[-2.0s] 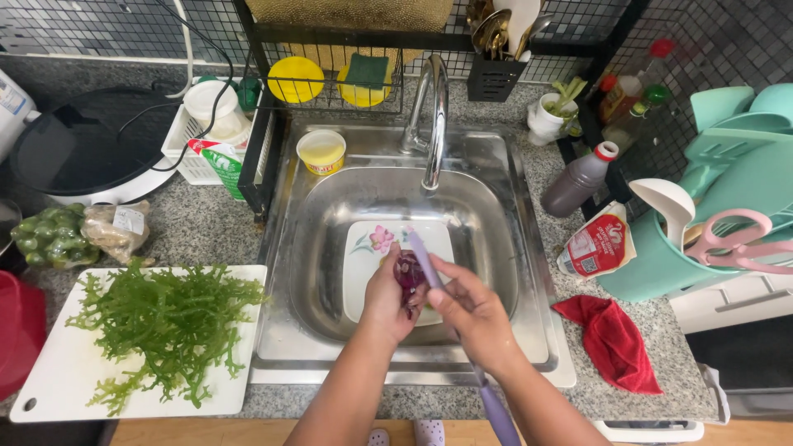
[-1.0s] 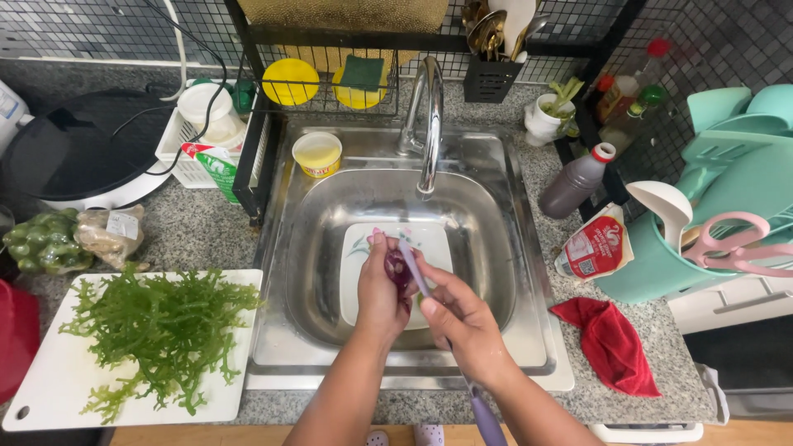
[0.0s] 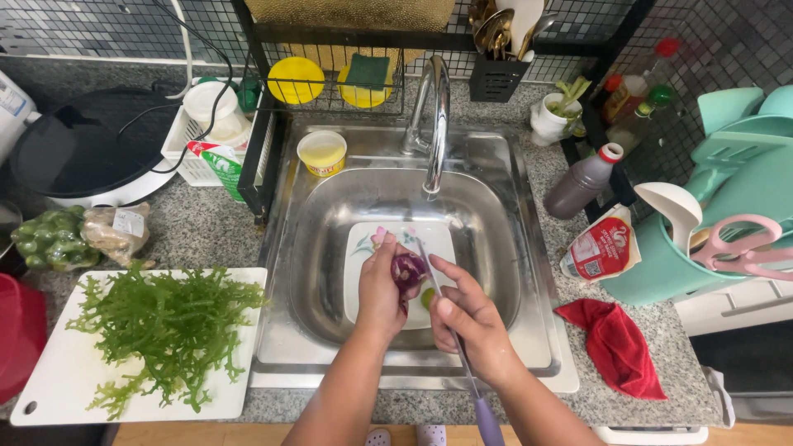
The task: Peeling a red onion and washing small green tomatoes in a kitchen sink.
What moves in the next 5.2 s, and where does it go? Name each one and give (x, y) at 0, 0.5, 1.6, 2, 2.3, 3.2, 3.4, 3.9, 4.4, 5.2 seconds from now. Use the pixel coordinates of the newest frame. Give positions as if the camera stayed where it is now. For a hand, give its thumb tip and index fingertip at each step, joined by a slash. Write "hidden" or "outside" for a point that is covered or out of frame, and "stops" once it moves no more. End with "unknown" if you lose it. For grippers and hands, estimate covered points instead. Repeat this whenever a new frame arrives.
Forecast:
red onion: (408, 269) (404, 273) (408, 278) (413, 278) (416, 268) (400, 268) (393, 266) (392, 274) (403, 256) (406, 256)
purple knife: (458, 343) (448, 347) (458, 345) (466, 338) (469, 335) (473, 331) (475, 330) (486, 325) (451, 346) (462, 341)
onion peel scraps: hidden hidden hidden hidden (399, 285) (395, 292) (392, 290) (392, 300) (398, 285) (400, 282)
left hand: (386, 237)/(405, 260) (388, 236)/(410, 260) (394, 243)/(412, 263) (400, 243)/(413, 265) (403, 239)/(416, 259) (392, 248)/(411, 270) (377, 237)/(406, 264) (391, 247)/(404, 265) (382, 241)/(414, 245) (387, 240)/(414, 239)
right hand: (443, 303)/(434, 261) (425, 313)/(422, 270) (429, 302)/(423, 265) (445, 287)/(429, 264) (452, 281)/(437, 257) (461, 276)/(447, 252) (466, 275)/(451, 251) (484, 267)/(465, 244) (431, 306)/(416, 273) (444, 294)/(437, 268)

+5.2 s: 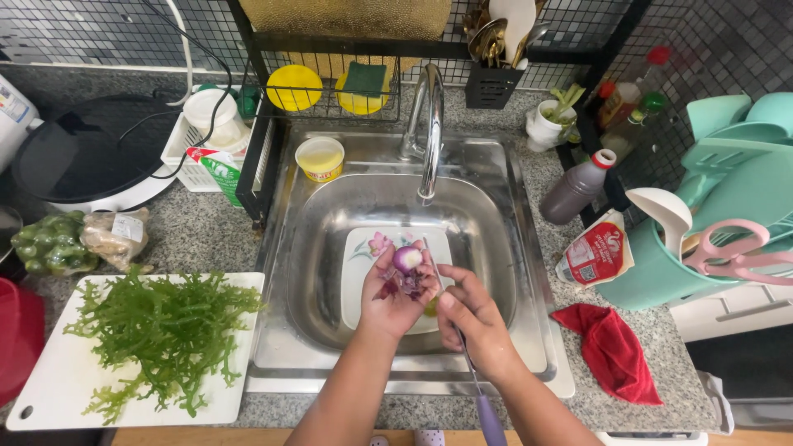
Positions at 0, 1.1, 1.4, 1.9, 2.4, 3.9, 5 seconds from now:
red onion: (408, 259) (399, 261) (402, 275) (397, 286) (381, 263) (400, 252) (448, 259)
purple knife: (463, 344) (447, 361) (467, 341) (450, 342) (439, 339) (428, 259) (438, 253)
onion peel scraps: (401, 285) (398, 282) (400, 300) (392, 302) hidden hidden hidden
left hand: (389, 244)/(416, 243) (370, 242)/(411, 246) (378, 251)/(411, 271) (394, 260)/(404, 282) (376, 249)/(378, 270) (407, 261)/(404, 257) (407, 251)/(416, 264)
right hand: (445, 297)/(438, 271) (418, 328)/(403, 295) (428, 294)/(421, 276) (413, 290)/(433, 279) (404, 273)/(426, 280) (421, 263)/(421, 237) (433, 272)/(445, 248)

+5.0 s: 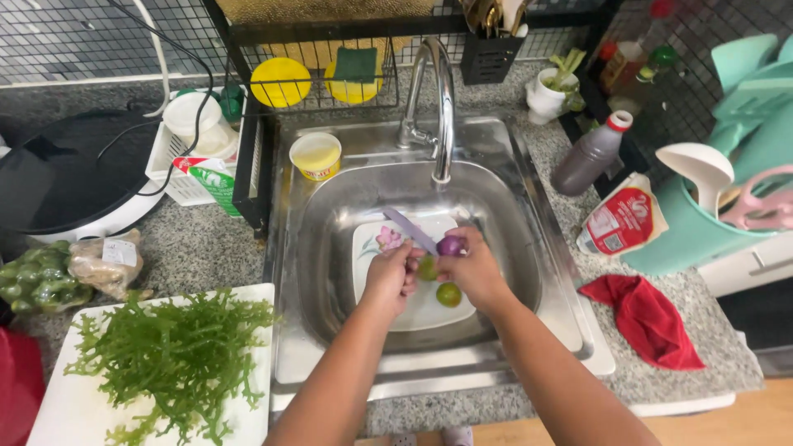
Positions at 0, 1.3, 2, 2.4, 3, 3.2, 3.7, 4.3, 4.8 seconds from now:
red onion: (451, 247) (741, 357) outside outside outside outside outside outside outside
left hand: (407, 244)/(418, 255) (634, 294)/(644, 318) outside outside outside (781, 346)/(773, 346) (789, 362)/(768, 349) outside outside
right hand: (437, 262)/(447, 236) (722, 370)/(735, 332) outside outside outside outside (789, 374)/(778, 359) outside outside

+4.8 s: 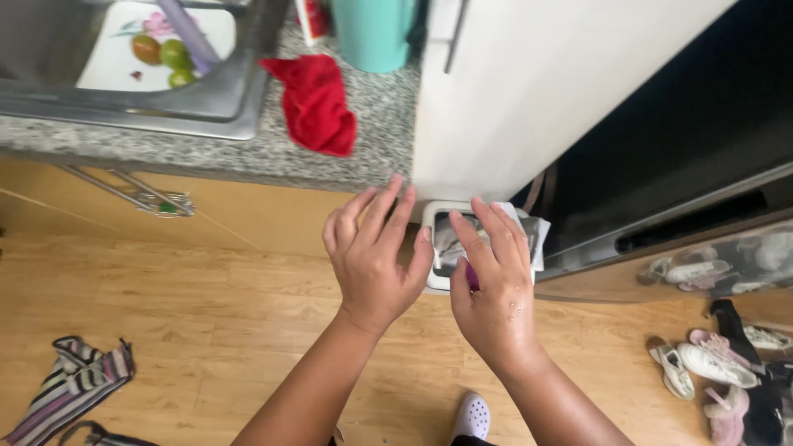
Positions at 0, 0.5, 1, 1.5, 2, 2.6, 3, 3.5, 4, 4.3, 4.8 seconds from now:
red onion: (472, 275) (197, 219) (42, 84) outside hidden hidden hidden hidden hidden hidden hidden
pale green tomato: (176, 55) (176, 55) (176, 55) (176, 55) (176, 55) (179, 54) (167, 59) outside outside outside outside
green tomato: (182, 78) (182, 78) (182, 78) (182, 78) (182, 78) (176, 79) (147, 51) (107, 12) (118, 11) (133, 11) (149, 38)
orange-red tomato: (147, 50) (147, 50) (147, 50) (147, 50) hidden hidden hidden hidden hidden outside hidden
left hand: (424, 231)/(411, 191) (146, 186)/(108, 128) (13, 98)/outside (57, 12)/outside (146, 46)/outside (172, 72)/(182, 43) (170, 70)/(165, 54) outside outside outside outside
right hand: (467, 261)/(454, 215) (200, 207)/(157, 137) (43, 82)/outside outside (136, 17)/(146, 2) (154, 45)/(170, 50) (190, 87)/(195, 81) (74, 4)/outside outside outside outside

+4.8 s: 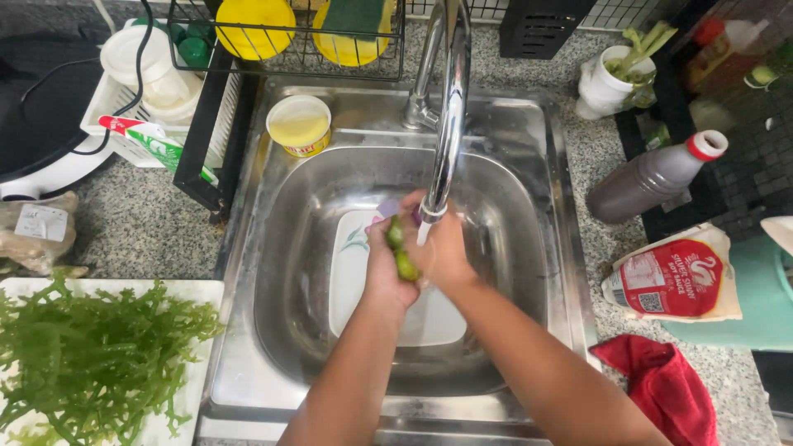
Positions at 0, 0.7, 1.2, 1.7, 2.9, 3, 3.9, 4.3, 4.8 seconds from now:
red onion: hidden (410, 225) hidden hidden hidden hidden hidden (437, 263) (437, 269)
pale green tomato: (396, 233) (411, 222) (422, 214) hidden (397, 195) (396, 195) (419, 232) (425, 220) (430, 217)
green tomato: (406, 264) (405, 271) (422, 258) (408, 273) (404, 238) (402, 239) (395, 276) (365, 266) (332, 253)
orange-red tomato: hidden hidden (445, 243) hidden (425, 225) (425, 226) (421, 279) (388, 264) (335, 237)
chrome faucet handle: hidden hidden (464, 132) hidden (441, 127) (441, 125) (438, 111) stops
left hand: (386, 218)/(414, 214) (395, 216)/(420, 213) (408, 207)/(436, 209) (387, 228)/(408, 230) (383, 195)/(400, 196) (381, 196)/(397, 197) (400, 232)/(416, 235) (363, 244)/(383, 240) (315, 231)/(324, 211)
right hand: (405, 215)/(408, 207) (388, 220)/(397, 216) (450, 148)/(462, 141) (394, 206)/(399, 240) (425, 157)/(446, 131) (421, 158)/(448, 127) (406, 244)/(403, 224) (413, 219)/(411, 232) (414, 228)/(421, 221)

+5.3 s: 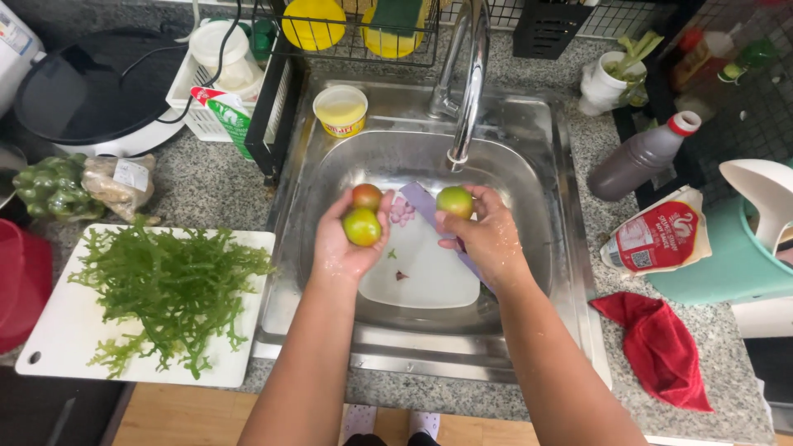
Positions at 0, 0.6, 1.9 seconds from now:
pale green tomato: (455, 203) (420, 224) (411, 236)
green tomato: (362, 227) (366, 260) (361, 287)
orange-red tomato: (367, 198) (373, 224) (359, 247)
left hand: (349, 190)/(368, 188) (382, 225)/(385, 214) (374, 253)/(364, 232)
right hand: (441, 215)/(457, 191) (401, 229)/(434, 211) (403, 231)/(416, 228)

